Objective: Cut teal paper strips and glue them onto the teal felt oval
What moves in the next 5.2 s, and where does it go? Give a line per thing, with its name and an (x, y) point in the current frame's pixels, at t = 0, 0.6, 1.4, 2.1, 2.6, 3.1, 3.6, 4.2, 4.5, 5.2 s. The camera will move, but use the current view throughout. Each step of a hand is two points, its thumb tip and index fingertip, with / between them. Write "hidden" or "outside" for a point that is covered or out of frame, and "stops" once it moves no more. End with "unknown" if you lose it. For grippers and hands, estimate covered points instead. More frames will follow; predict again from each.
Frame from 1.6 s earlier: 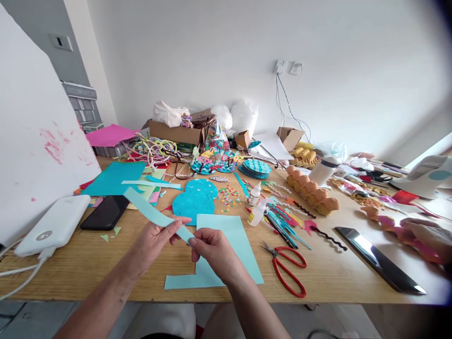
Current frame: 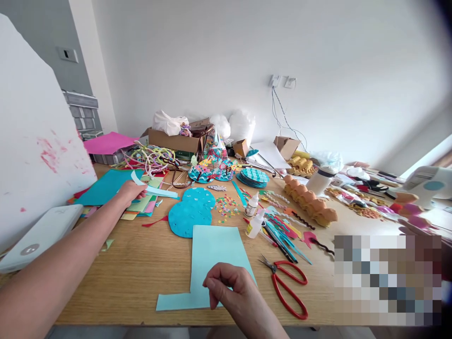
light teal paper sheet with tab: (220, 264) (220, 264) (220, 264) (213, 276) (211, 274) (211, 271) stops
right hand: (205, 279)/(205, 294) (204, 284)/(203, 297) (236, 287)/(231, 278) (231, 324)/(222, 295) (231, 311)/(225, 319) (229, 297)/(227, 303) (229, 296)/(226, 300) (231, 298)/(228, 298) (234, 301)/(230, 301) (239, 300)/(235, 300)

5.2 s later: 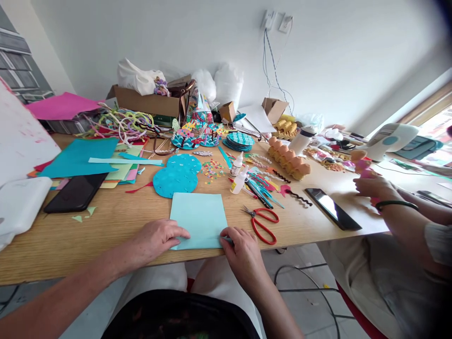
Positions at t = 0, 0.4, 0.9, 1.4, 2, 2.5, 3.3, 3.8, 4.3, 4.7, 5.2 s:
left hand: (178, 238)/(189, 239) (178, 238)/(195, 244) (176, 237)/(199, 249) (178, 242)/(197, 248) (175, 239)/(197, 248) (178, 240)/(186, 241) (198, 238)/(194, 245) (196, 238)/(196, 246) (195, 239)/(196, 246) (195, 240)/(214, 243) (196, 241)/(213, 245)
right hand: (223, 239)/(220, 240) (224, 239)/(222, 239) (231, 238)/(227, 238) (196, 268)/(192, 247) (236, 262)/(227, 247) (230, 249)/(226, 236) (226, 241)/(223, 245) (226, 240)/(224, 244) (224, 239)/(223, 242) (224, 240)/(223, 240) (232, 240)/(227, 237)

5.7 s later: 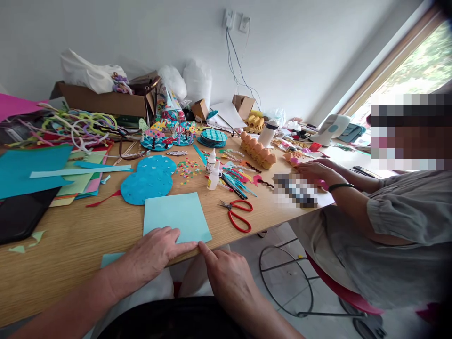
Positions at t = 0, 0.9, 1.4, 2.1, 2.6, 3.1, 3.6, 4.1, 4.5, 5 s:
left hand: (171, 245)/(198, 245) (174, 244)/(193, 245) (166, 242)/(167, 246) (160, 245)/(152, 254) (153, 246)/(144, 256) (152, 244)/(142, 256) (151, 242)/(142, 254) (149, 242)/(144, 251) (148, 245)/(145, 251) (146, 245)/(144, 250)
right hand: (213, 260)/(201, 245) (208, 254)/(199, 249) (202, 261)/(193, 250) (201, 263)/(190, 248) (200, 267)/(181, 250) (187, 269)/(175, 259) (188, 266)/(170, 253) (163, 247)/(166, 247) stops

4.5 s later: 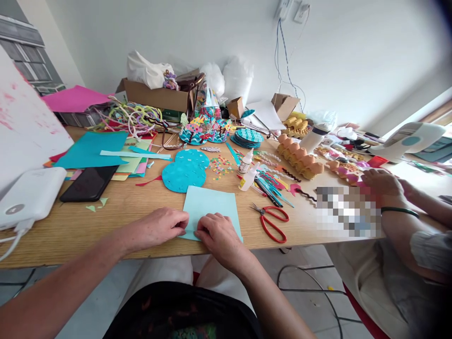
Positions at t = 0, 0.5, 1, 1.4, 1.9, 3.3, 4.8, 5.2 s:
left hand: (182, 229)/(179, 234) (181, 229)/(179, 233) (178, 228)/(181, 234) (186, 232)/(184, 241) (172, 233)/(188, 236) (178, 251)/(190, 239) (169, 250)/(185, 239) (168, 250)/(180, 238)
right hand: (196, 233)/(200, 235) (195, 234)/(199, 235) (195, 234)/(199, 234) (195, 234)/(198, 230) (195, 235)/(198, 230) (218, 255)/(208, 244) (217, 261)/(203, 243) (219, 264)/(204, 245)

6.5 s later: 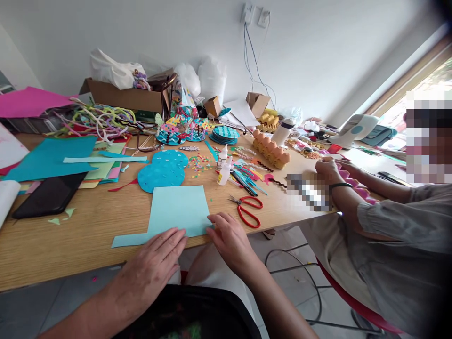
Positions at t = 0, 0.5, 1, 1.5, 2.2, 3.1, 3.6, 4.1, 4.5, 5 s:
left hand: (175, 257)/(188, 239) (184, 253)/(194, 237) (178, 256)/(189, 238) (173, 258)/(181, 239) (183, 231)/(179, 235) (182, 230)/(178, 234) (181, 230)/(178, 233) (176, 234)/(183, 242) (181, 254)/(190, 240) (177, 254)/(186, 240)
right hand: (210, 229)/(207, 221) (209, 226)/(210, 227) (206, 247)/(193, 236) (197, 253)/(187, 237) (195, 234)/(195, 227) (193, 234)/(199, 233) (194, 233)/(198, 232) (197, 233)/(200, 231) (205, 233)/(203, 230) (205, 232)/(203, 231)

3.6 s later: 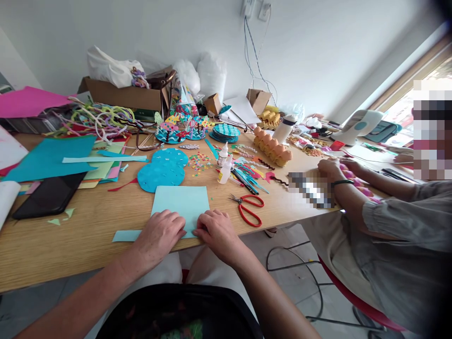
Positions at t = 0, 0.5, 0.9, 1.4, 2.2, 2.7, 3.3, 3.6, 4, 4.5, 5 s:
left hand: (182, 229)/(179, 233) (177, 233)/(184, 241) (182, 254)/(190, 239) (177, 253)/(186, 240) (173, 256)/(183, 240) (159, 255)/(174, 242) (129, 260)/(140, 243) (139, 247)/(151, 230) (165, 249)/(186, 235) (169, 248)/(182, 230) (156, 261)/(178, 240)
right hand: (194, 233)/(199, 231) (198, 233)/(201, 230) (205, 232)/(203, 229) (206, 232)/(204, 230) (195, 252)/(185, 238) (202, 254)/(191, 239) (227, 254)/(210, 239) (235, 246)/(222, 234) (198, 260)/(193, 238) (223, 247)/(212, 233) (176, 269)/(175, 239)

